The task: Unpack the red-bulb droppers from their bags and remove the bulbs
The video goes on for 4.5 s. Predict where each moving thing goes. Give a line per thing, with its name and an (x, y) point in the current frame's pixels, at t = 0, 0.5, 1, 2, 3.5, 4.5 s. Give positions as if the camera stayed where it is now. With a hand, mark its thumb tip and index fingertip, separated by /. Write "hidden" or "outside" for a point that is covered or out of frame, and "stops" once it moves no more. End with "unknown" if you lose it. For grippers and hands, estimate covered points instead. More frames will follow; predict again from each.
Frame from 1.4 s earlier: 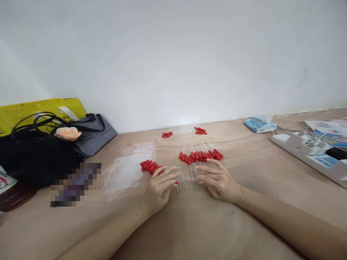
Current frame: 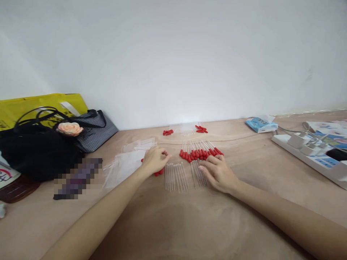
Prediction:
red rubber bulb: (182, 153) (182, 154) (182, 175) (185, 183) (144, 158) hidden
clear glass dropper tube: hidden (181, 146) (192, 175) (191, 182) (194, 173) hidden
left hand: (170, 156)/(167, 158) (180, 149)/(177, 153) (179, 178)/(179, 179) (182, 182)/(185, 184) (151, 155)/(149, 159) (176, 170)/(177, 170)
right hand: (201, 169)/(199, 170) (208, 164)/(206, 165) (198, 182)/(194, 169) (199, 182)/(193, 183) (195, 172)/(194, 167) (203, 175)/(199, 160)

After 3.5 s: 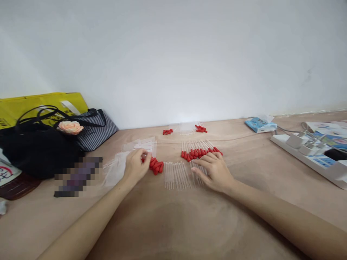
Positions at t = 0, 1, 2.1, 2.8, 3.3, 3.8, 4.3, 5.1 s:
red rubber bulb: hidden (177, 166) (185, 180) (146, 150) (140, 162) hidden hidden hidden
clear glass dropper tube: hidden (189, 163) (192, 180) (196, 164) (190, 165) (189, 175) hidden hidden
red rubber bulb: hidden hidden hidden hidden hidden hidden (185, 158) (185, 177)
clear glass dropper tube: hidden hidden hidden hidden hidden hidden (185, 146) (193, 177)
left hand: (150, 154)/(148, 157) (175, 169)/(176, 168) (186, 181)/(187, 180) (148, 153)/(149, 149) (142, 155)/(138, 159) (155, 153)/(153, 155) (185, 154)/(181, 158) (181, 181)/(184, 181)
right hand: (193, 170)/(193, 166) (202, 174)/(198, 159) (199, 181)/(191, 179) (203, 170)/(195, 165) (193, 168)/(190, 170) (184, 179)/(190, 180) (205, 163)/(203, 166) (194, 179)/(189, 172)

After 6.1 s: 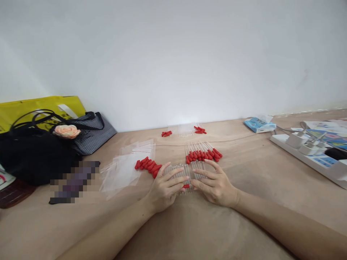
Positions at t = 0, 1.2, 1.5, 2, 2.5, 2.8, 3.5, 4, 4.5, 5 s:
red rubber bulb: (186, 186) (138, 157) hidden hidden hidden hidden hidden hidden hidden hidden
clear glass dropper tube: (192, 186) (195, 168) (191, 175) hidden hidden hidden hidden hidden hidden hidden
red rubber bulb: hidden hidden hidden hidden (187, 158) (187, 163) (183, 180) (186, 182) (187, 185) (187, 186)
clear glass dropper tube: hidden hidden hidden hidden (186, 148) (185, 148) (193, 180) (193, 182) (193, 185) (194, 185)
left hand: (184, 187)/(188, 187) (140, 157)/(138, 157) (139, 154)/(137, 157) (159, 161)/(158, 164) (193, 164)/(185, 164) (185, 156)/(180, 161) (180, 181)/(181, 180) (185, 184)/(189, 180) (184, 185)/(187, 188) (183, 186)/(188, 188)
right hand: (197, 187)/(191, 184) (200, 173)/(192, 169) (193, 177)/(189, 173) (190, 183)/(188, 172) (211, 160)/(215, 170) (209, 163)/(211, 170) (197, 183)/(191, 179) (196, 184)/(189, 179) (199, 186)/(193, 185) (200, 187)/(195, 186)

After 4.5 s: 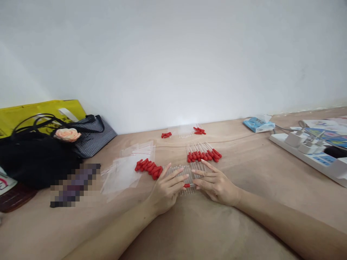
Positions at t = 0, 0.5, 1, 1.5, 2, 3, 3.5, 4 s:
red rubber bulb: (187, 186) (187, 187) (172, 174) (146, 156) (148, 155) hidden hidden hidden
clear glass dropper tube: (193, 186) (194, 186) (199, 171) (197, 170) (194, 179) hidden hidden hidden
red rubber bulb: hidden hidden hidden hidden hidden (179, 155) (183, 177) (184, 180)
clear glass dropper tube: hidden hidden hidden hidden hidden (185, 149) (192, 176) (191, 180)
left hand: (184, 186)/(187, 188) (183, 186)/(188, 189) (169, 174)/(174, 171) (149, 157)/(146, 155) (157, 155)/(154, 157) (179, 159)/(177, 160) (179, 178)/(180, 178) (185, 181)/(188, 176)
right hand: (199, 186)/(193, 185) (200, 187)/(195, 186) (206, 176)/(200, 172) (199, 171)/(194, 169) (189, 187)/(190, 177) (206, 164)/(206, 167) (195, 179)/(190, 172) (194, 183)/(187, 179)

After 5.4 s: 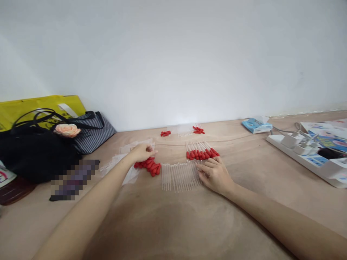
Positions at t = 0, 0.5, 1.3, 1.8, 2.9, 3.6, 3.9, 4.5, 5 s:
red rubber bulb: hidden hidden (201, 153) hidden (206, 159) (194, 182) (195, 183) (210, 164) (207, 164)
clear glass dropper tube: hidden hidden hidden hidden (192, 153) (186, 182) (186, 183) (168, 160) (167, 172)
left hand: (156, 152)/(152, 153) (183, 196)/(185, 176) (205, 195)/(210, 179) (201, 192)/(205, 176) (183, 167)/(183, 156) (183, 180)/(184, 182) (182, 182)/(184, 183) (165, 164)/(169, 166) (163, 171)/(165, 168)
right hand: (199, 170)/(196, 169) (194, 176)/(194, 169) (196, 152)/(198, 155) (189, 151)/(195, 149) (204, 159)/(206, 162) (194, 183)/(195, 181) (195, 185)/(196, 183) (212, 166)/(207, 165) (211, 156)/(210, 157)

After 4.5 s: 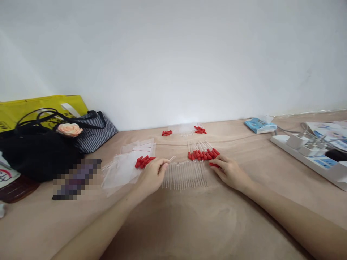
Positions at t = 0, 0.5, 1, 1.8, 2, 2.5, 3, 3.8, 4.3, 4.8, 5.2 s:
clear glass dropper tube: (170, 160) (169, 172) (169, 176) hidden hidden hidden hidden hidden hidden hidden hidden
red rubber bulb: hidden hidden (209, 157) (195, 176) (194, 177) (192, 179) (194, 180) (197, 181) (213, 160) (212, 163) (212, 164)
clear glass dropper tube: hidden hidden (205, 147) (185, 176) (185, 177) (185, 179) (185, 181) (188, 182) (171, 158) (171, 167) (169, 173)
left hand: (167, 164)/(171, 166) (165, 171)/(167, 168) (165, 172)/(167, 171) (184, 176)/(186, 174) (185, 178)/(185, 176) (184, 179)/(186, 179) (182, 180)/(186, 179) (183, 182)/(186, 182) (170, 162)/(171, 166) (169, 169)/(164, 177) (171, 168)/(164, 177)
right hand: (214, 166)/(209, 165) (213, 157)/(212, 157) (204, 157)/(207, 160) (201, 177)/(195, 175) (195, 182)/(191, 173) (199, 178)/(192, 177) (202, 181)/(193, 181) (205, 183)/(197, 183) (212, 162)/(210, 160) (210, 161)/(214, 165) (212, 160)/(212, 162)

